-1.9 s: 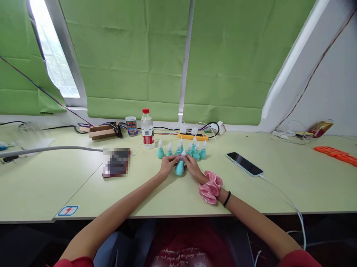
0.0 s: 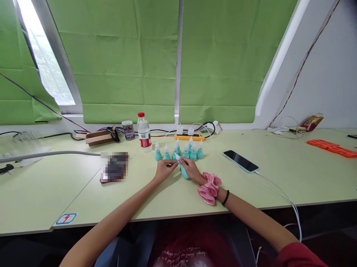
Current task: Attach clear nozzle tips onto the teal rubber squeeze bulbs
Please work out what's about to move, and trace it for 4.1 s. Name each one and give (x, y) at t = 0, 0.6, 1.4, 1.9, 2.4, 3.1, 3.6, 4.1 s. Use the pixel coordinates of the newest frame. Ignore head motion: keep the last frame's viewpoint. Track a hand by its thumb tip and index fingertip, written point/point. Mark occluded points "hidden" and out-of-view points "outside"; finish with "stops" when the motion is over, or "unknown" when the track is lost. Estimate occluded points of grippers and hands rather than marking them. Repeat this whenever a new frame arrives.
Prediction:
left hand: (179, 163)/(179, 162) (178, 164)/(180, 167) (178, 163)/(179, 167) (177, 164)/(178, 163) (177, 165)/(177, 167) (170, 159)/(170, 161) (170, 171)/(173, 171) (169, 160)/(171, 163)

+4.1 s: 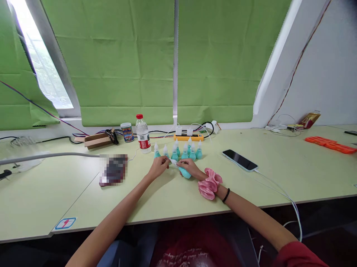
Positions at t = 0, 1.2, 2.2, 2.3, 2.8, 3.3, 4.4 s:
translucent white nozzle tip: (173, 162) (167, 161) hidden hidden hidden hidden (166, 172)
clear plastic nozzle base: (177, 165) (177, 166) (177, 169) (176, 169) (169, 163) (163, 156) (161, 169)
left hand: (169, 161)/(171, 164) (167, 154)/(162, 165) (177, 163)/(172, 171) (178, 164)/(173, 172) (180, 165)/(171, 173) (164, 151)/(162, 162) (158, 152)/(154, 143)
right hand: (176, 163)/(178, 168) (177, 164)/(178, 170) (177, 164)/(178, 172) (178, 163)/(179, 171) (175, 174)/(173, 172) (176, 169)/(178, 170) (179, 164)/(180, 161)

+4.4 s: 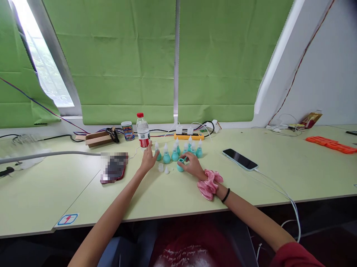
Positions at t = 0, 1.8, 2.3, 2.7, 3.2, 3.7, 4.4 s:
teal rubber squeeze bulb: (158, 156) (171, 163) (159, 148) (157, 150) (145, 180) (158, 172) (170, 167)
translucent white nozzle tip: (167, 171) (167, 171) (167, 171) (167, 171) (167, 171) (170, 168) (190, 157)
translucent white nozzle tip: (157, 145) (177, 165) (164, 144) (163, 147) (152, 179) (164, 171) (172, 166)
clear plastic nozzle base: (157, 150) (174, 164) (161, 147) (160, 149) (148, 181) (161, 172) (171, 167)
left hand: (158, 151)/(154, 142) (172, 165)/(175, 162) (166, 150)/(161, 152) (166, 153)/(161, 147) (146, 182)/(145, 178) (163, 175)/(163, 173) (174, 168)/(176, 170)

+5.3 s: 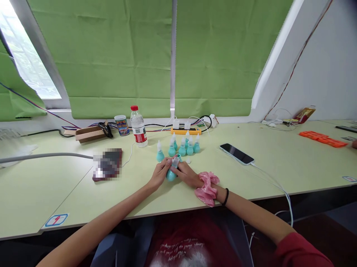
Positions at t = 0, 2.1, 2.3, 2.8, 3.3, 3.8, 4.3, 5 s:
teal rubber squeeze bulb: (178, 158) (178, 158) (178, 158) (178, 158) (178, 158) (178, 158) (185, 148) (202, 157)
teal rubber squeeze bulb: (171, 174) (185, 174) (185, 175) (178, 184) (181, 176) (199, 151) (204, 152) hidden
translucent white nozzle tip: (177, 159) hidden hidden (169, 162) hidden hidden hidden hidden
clear plastic nozzle base: (175, 164) (178, 162) (178, 163) (172, 175) (164, 163) hidden hidden hidden
left hand: (172, 160)/(179, 160) (167, 160)/(167, 162) (168, 167)/(169, 169) (175, 168)/(166, 177) (166, 158)/(159, 167) (172, 165)/(171, 158) (184, 150)/(183, 146) (190, 160)/(190, 159)
right hand: (171, 169)/(173, 172) (183, 168)/(183, 173) (179, 169)/(183, 174) (171, 184)/(180, 183) (174, 173)/(184, 177) (197, 146)/(200, 154) (201, 148)/(207, 153) (201, 145)/(203, 144)

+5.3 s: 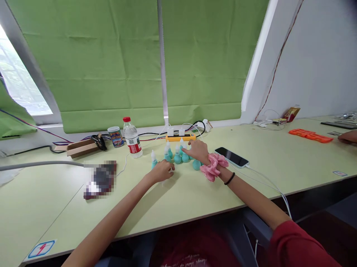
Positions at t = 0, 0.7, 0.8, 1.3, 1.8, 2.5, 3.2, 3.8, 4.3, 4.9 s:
teal rubber squeeze bulb: (185, 157) (184, 150) (184, 150) (177, 177) (180, 177) (179, 180) (178, 178) (182, 175) (181, 176) (173, 180)
translucent white nozzle tip: (185, 146) (186, 139) (188, 139) (168, 176) (166, 174) hidden hidden hidden hidden hidden
clear plastic nozzle base: (184, 150) (185, 143) (187, 143) (171, 176) (174, 175) (172, 170) (170, 169) (171, 167) (171, 172) (165, 177)
left hand: (172, 174)/(175, 173) (168, 178)/(170, 174) (168, 177)/(171, 173) (170, 167)/(164, 181) (163, 167)/(158, 172) (170, 172)/(171, 171) (168, 174)/(171, 172) (165, 164)/(167, 168) (161, 171)/(164, 171) (168, 170)/(161, 182)
right hand: (183, 149)/(189, 146) (186, 141)/(188, 141) (186, 143)/(188, 140) (168, 180)/(166, 174) (174, 178)/(176, 173) (173, 171)/(174, 172) (173, 169)/(175, 171) (175, 166)/(176, 169) (173, 176)/(175, 171) (166, 184)/(165, 180)

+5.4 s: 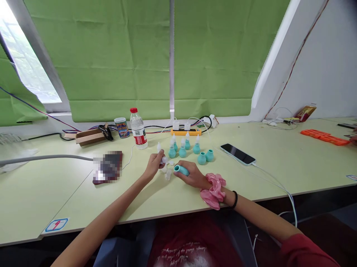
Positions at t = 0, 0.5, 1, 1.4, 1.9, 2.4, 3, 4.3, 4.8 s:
teal rubber squeeze bulb: (182, 171) (196, 147) (211, 141) (208, 145) (207, 147) stops
teal rubber squeeze bulb with nozzle: (196, 149) (196, 149) (196, 149) (196, 149) (197, 146) (182, 147) (177, 173) hidden hidden
left hand: (167, 152)/(162, 165) (173, 163)/(173, 159) (190, 168)/(191, 162) (191, 164)/(189, 166) (175, 167)/(177, 163) (166, 156)/(168, 161) (167, 163)/(164, 173) unknown
right hand: (175, 173)/(174, 171) (192, 147)/(191, 144) (208, 138)/(208, 136) (204, 146)/(205, 144) (204, 136)/(207, 142) (179, 144)/(181, 144) (170, 176)/(172, 171) unknown

